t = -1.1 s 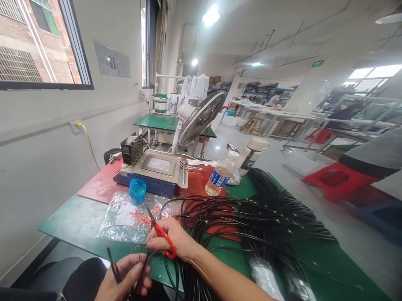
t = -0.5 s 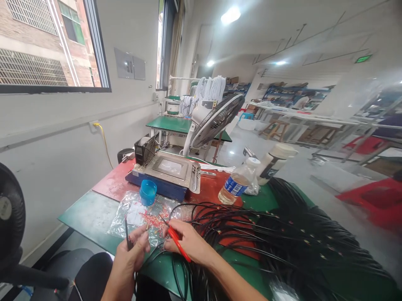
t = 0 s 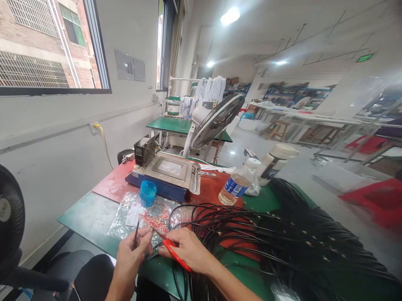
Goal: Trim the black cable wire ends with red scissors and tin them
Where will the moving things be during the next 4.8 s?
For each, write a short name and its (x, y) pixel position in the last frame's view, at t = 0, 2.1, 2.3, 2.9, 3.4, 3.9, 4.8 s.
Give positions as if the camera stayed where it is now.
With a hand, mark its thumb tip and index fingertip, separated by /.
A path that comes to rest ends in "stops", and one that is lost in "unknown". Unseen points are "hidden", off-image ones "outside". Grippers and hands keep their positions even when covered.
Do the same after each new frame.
single black cable: (154, 253) hidden (162, 266) (178, 281) (178, 284) stops
small bunch of black cables: (135, 244) hidden (138, 263) (138, 260) (135, 258) (137, 261) (140, 262)

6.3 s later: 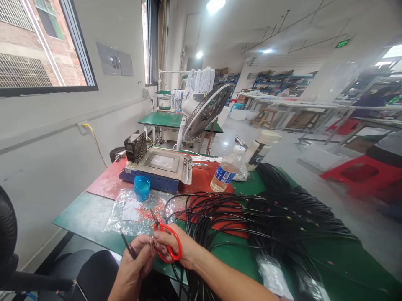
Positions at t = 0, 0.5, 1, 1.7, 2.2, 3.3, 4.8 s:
left hand: (149, 241)/(151, 250) (152, 243)/(153, 244) (153, 244)/(152, 247) (151, 241)/(151, 244) (147, 239)/(149, 241) (150, 240)/(152, 246) (149, 241)/(148, 240)
right hand: (154, 232)/(160, 248) (153, 236)/(162, 247) (153, 236)/(163, 243) (152, 240)/(162, 243) (153, 239)/(151, 236) (151, 236)/(153, 243) (147, 239)/(156, 243)

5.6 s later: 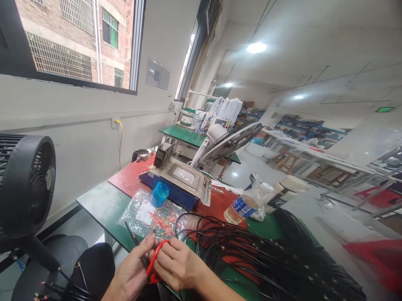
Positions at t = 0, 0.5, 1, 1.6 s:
red-handled scissors: (155, 255) (157, 228) (169, 215) (173, 188)
single black cable: (165, 283) (154, 257) (156, 234) (166, 230)
small bunch of black cables: (136, 244) (131, 236) (133, 237) (130, 228)
right hand: (156, 263)/(158, 262) (155, 230)/(155, 230) (161, 206)/(160, 207) (166, 184)/(165, 187)

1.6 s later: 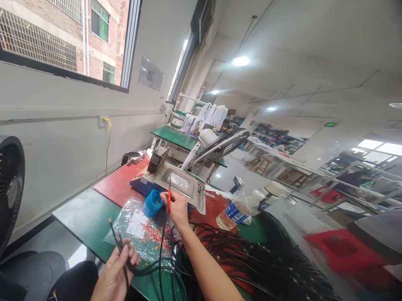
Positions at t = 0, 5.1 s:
red-handled scissors: (169, 197) (191, 181)
single black cable: (161, 247) (184, 221)
small bunch of black cables: (121, 248) (134, 239)
left hand: (128, 244)/(130, 241) (140, 234)/(143, 236)
right hand: (162, 193)/(160, 195) (183, 176)/(181, 180)

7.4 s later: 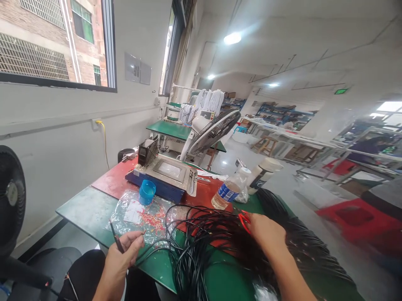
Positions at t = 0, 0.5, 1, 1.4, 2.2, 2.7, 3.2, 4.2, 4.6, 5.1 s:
red-handled scissors: (244, 222) (177, 231) (178, 238) (179, 239) (173, 242) (173, 239) (184, 230) (179, 242) (181, 240) (182, 236)
small bunch of black cables: (121, 247) (138, 249) (143, 252) (143, 253) (136, 240) (142, 232) (153, 239) (151, 246) stops
left hand: (144, 235)/(144, 235) (156, 242)/(154, 250) (162, 244)/(159, 253) (162, 243)/(162, 249) (155, 226)/(152, 228) (160, 223)/(157, 223) (168, 235)/(166, 231) (164, 237)/(167, 252) (166, 238)/(166, 246) (167, 240)/(166, 256)
right hand: (249, 220)/(247, 223) (162, 235)/(162, 240) (164, 237)/(167, 246) (167, 237)/(166, 247) (162, 249)/(174, 245) (164, 243)/(182, 248) (177, 223)/(176, 240) (170, 230)/(169, 250) (170, 234)/(171, 251) (173, 231)/(174, 249)

